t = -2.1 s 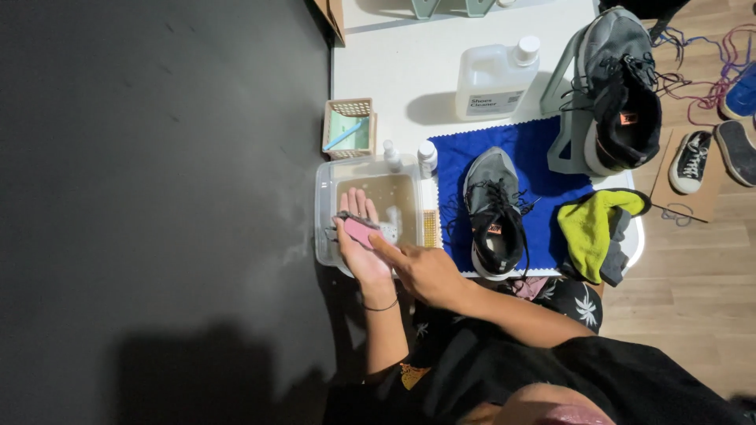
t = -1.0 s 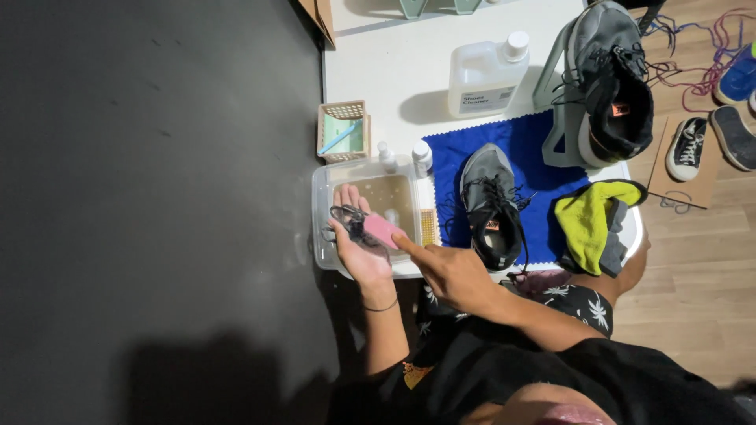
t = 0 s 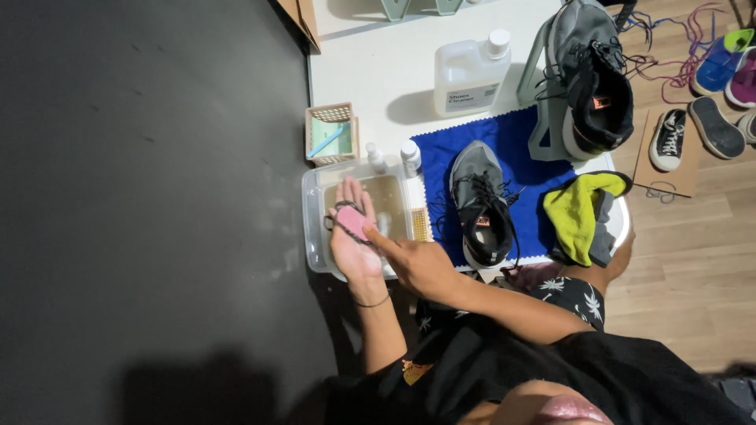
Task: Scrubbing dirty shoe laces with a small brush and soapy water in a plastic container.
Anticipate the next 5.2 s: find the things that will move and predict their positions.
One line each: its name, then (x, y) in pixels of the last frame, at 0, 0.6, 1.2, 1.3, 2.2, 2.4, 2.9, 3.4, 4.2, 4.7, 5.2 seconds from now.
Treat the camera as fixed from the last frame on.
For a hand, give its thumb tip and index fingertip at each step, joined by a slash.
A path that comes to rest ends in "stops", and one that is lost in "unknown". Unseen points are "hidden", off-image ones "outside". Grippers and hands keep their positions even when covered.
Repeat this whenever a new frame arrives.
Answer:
pink scrub brush: (360, 227) (363, 214) (368, 222) (368, 221) (363, 230) (373, 226) (361, 219) (361, 199) (367, 229) (368, 206) (369, 219)
bunched black shoelaces: (345, 216) (363, 229) (341, 209) (340, 207) (333, 212) (336, 214) (344, 209) (362, 218) (343, 215) (358, 218) (347, 207)
left hand: (328, 209)/(337, 182) (342, 209)/(352, 183) (322, 200)/(330, 174) (321, 198)/(330, 172) (320, 200)/(323, 175) (322, 203)/(327, 182) (320, 208)/(346, 182) (349, 204)/(369, 178) (308, 213)/(337, 185) (337, 203)/(346, 185) (341, 201)/(337, 182)
right hand: (389, 254)/(369, 231) (389, 244)/(369, 218) (400, 247)/(376, 227) (398, 246)/(374, 226) (400, 257)/(375, 234) (405, 252)/(380, 228) (392, 246)/(375, 231) (388, 231)/(367, 203) (398, 253)/(378, 233) (400, 231)/(376, 211) (404, 243)/(382, 222)

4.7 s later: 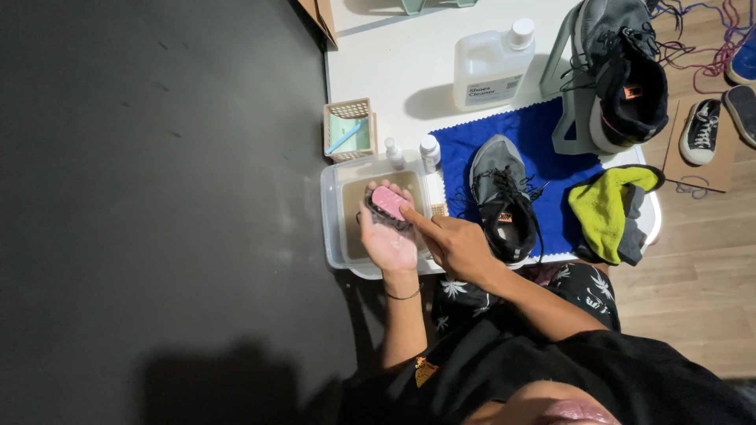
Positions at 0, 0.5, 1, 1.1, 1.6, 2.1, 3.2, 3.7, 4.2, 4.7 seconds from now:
pink scrub brush: (395, 204) (395, 217) (399, 225) (398, 223) (396, 224) (396, 228) (397, 211) (398, 207) (399, 197) (391, 222)
bunched black shoelaces: (382, 216) (370, 205) (363, 214) (365, 216) (366, 214) (371, 220) (393, 194) (395, 215) (395, 208) (378, 203)
left hand: (361, 201)/(371, 183) (364, 198)/(360, 179) (348, 201)/(351, 190) (334, 208)/(354, 200) (350, 197)/(355, 205) (341, 205)/(361, 214) (374, 200)/(382, 182) (374, 202)/(391, 184) (369, 196)/(394, 171) (358, 200)/(360, 178)
right hand: (427, 229)/(403, 210) (430, 241)/(408, 220) (433, 247)/(409, 227) (432, 245)/(408, 224) (429, 247)/(406, 227) (428, 248)/(404, 229) (428, 235)/(408, 220) (427, 229)/(409, 212) (425, 224)/(405, 201) (424, 248)/(401, 225)

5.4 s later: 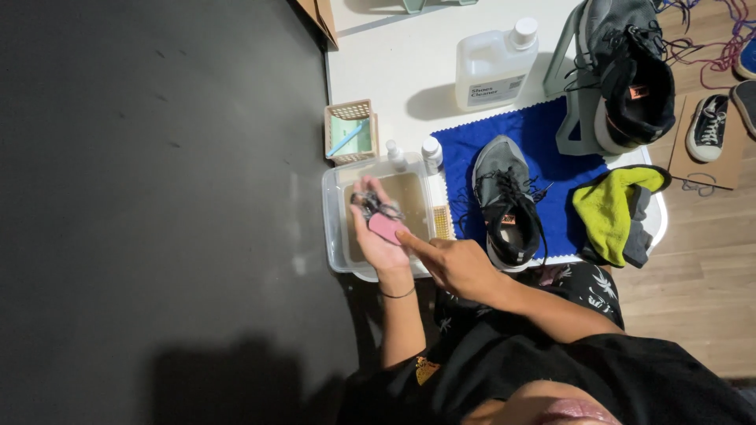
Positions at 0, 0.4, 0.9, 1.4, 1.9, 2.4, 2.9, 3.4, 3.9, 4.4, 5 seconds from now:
pink scrub brush: (391, 230) (394, 204) (390, 222) (392, 229) (396, 224) (402, 216) (428, 237) (419, 246) (430, 263) (414, 246) (417, 260)
bunched black shoelaces: (373, 205) (406, 203) (383, 205) (379, 205) (390, 199) (405, 224) (392, 217) (402, 223) (394, 225) (395, 233) (391, 230)
left hand: (350, 208)/(356, 182) (370, 207)/(386, 184) (355, 211)/(365, 184) (347, 209)/(358, 181) (363, 205)/(378, 181) (387, 220)/(401, 204) (374, 212)/(382, 194) (388, 217)/(393, 194) (371, 215)/(380, 192) (371, 230)/(380, 201) (370, 225)/(376, 201)
right hand: (426, 256)/(402, 233) (424, 236)/(402, 211) (424, 247)/(404, 226) (426, 254)/(404, 233) (427, 254)/(407, 232) (430, 247)/(409, 221) (459, 267)/(440, 243) (445, 276)/(423, 251) (462, 289)/(439, 265) (444, 273)/(424, 251) (450, 285)/(429, 264)

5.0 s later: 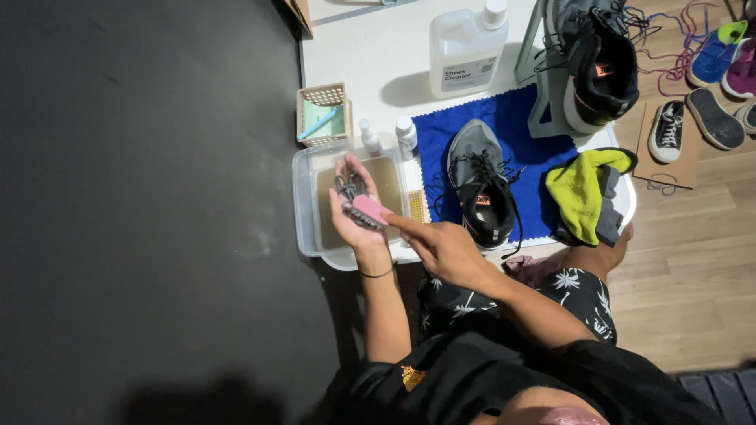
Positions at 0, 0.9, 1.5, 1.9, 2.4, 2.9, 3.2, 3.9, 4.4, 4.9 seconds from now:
pink scrub brush: (376, 211) (371, 211) (379, 191) (373, 204) (372, 194) (376, 219) (371, 222) (370, 187) (375, 192) (378, 183)
bunched black shoelaces: (353, 194) (355, 194) (364, 206) (356, 196) (367, 206) (346, 203) (338, 197) (367, 207) (368, 214) (371, 217)
left hand: (331, 187)/(338, 163) (334, 190)/(341, 164) (341, 191)/(347, 166) (333, 186)/(343, 163) (345, 187)/(351, 168) (325, 190)/(329, 176) (319, 187)/(319, 174) (343, 190)/(360, 168) (342, 186)/(355, 203) (335, 186)/(356, 212)
right hand: (410, 237)/(388, 215) (405, 234)/(381, 215) (409, 218)/(386, 199) (404, 224)/(382, 206) (398, 220)/(379, 202) (409, 244)/(385, 222) (407, 248)/(382, 228) (401, 217)/(378, 193) (392, 217)/(390, 193) (385, 217)/(393, 196)

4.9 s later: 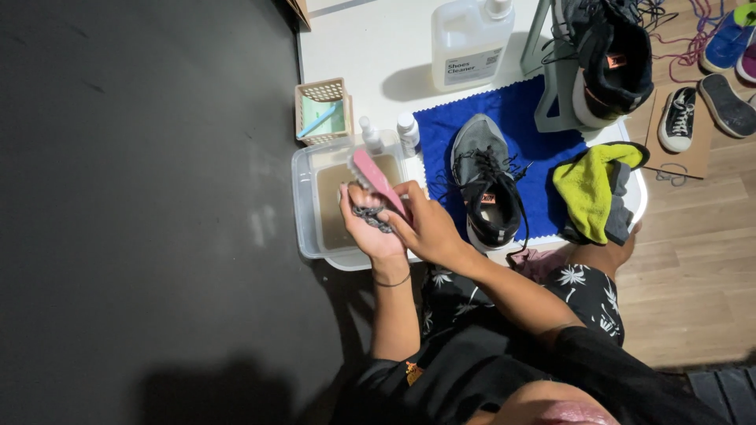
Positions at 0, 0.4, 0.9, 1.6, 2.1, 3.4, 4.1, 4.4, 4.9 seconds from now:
pink scrub brush: (379, 183) (371, 193) (358, 187) (351, 203) (348, 195) (360, 219) (362, 211) (356, 195) (342, 185)
bunched black shoelaces: (372, 217) (360, 210) (373, 208) (371, 190) (373, 214) (343, 202) (348, 191) (354, 185) (351, 210)
left hand: (335, 187)/(357, 213) (330, 194)/(339, 182) (357, 191)/(372, 168) (359, 196)/(369, 176) (349, 195)/(361, 183) (312, 201)/(319, 175) (327, 192)/(333, 177) (337, 191)/(340, 169) (325, 180)/(330, 159)
right hand: (387, 217)/(394, 196) (378, 223)/(383, 201) (386, 214)/(381, 194) (380, 217)/(373, 198) (377, 213)/(364, 189) (391, 241)/(375, 224) (395, 234)/(374, 215) (387, 221)/(368, 203) (375, 217)/(356, 193)

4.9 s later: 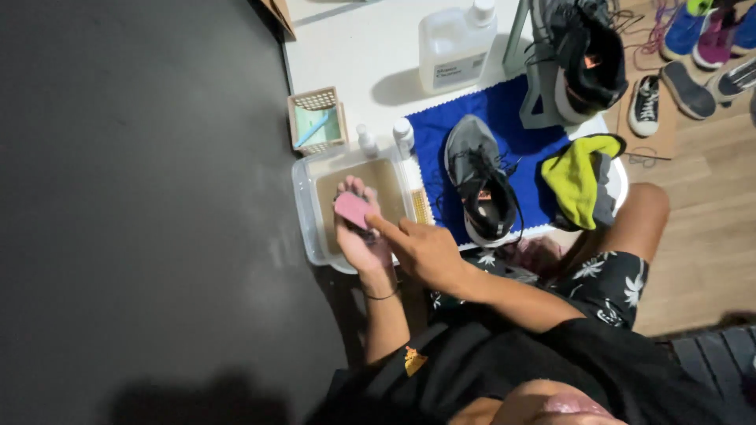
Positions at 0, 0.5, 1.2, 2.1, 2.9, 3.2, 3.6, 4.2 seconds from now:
pink scrub brush: (359, 213) (370, 209) (376, 205) (380, 199) (387, 190) (392, 204) (389, 205) (401, 219)
bunched black shoelaces: (364, 231) (350, 216) (371, 221) (372, 215) (378, 209) (365, 193) (372, 189) (359, 203)
left hand: (337, 205)/(340, 184) (327, 201)/(330, 180) (348, 199)/(351, 179) (351, 199)/(352, 176) (355, 197)/(358, 170) (344, 184)/(348, 159) (353, 190)/(358, 168) (335, 195)/(338, 171)
right hand: (393, 241)/(373, 220) (400, 235)/(380, 215) (405, 229)/(385, 213) (408, 227)/(394, 213) (413, 212)/(405, 206) (425, 225)/(405, 210) (424, 226)/(403, 212) (436, 237)/(412, 223)

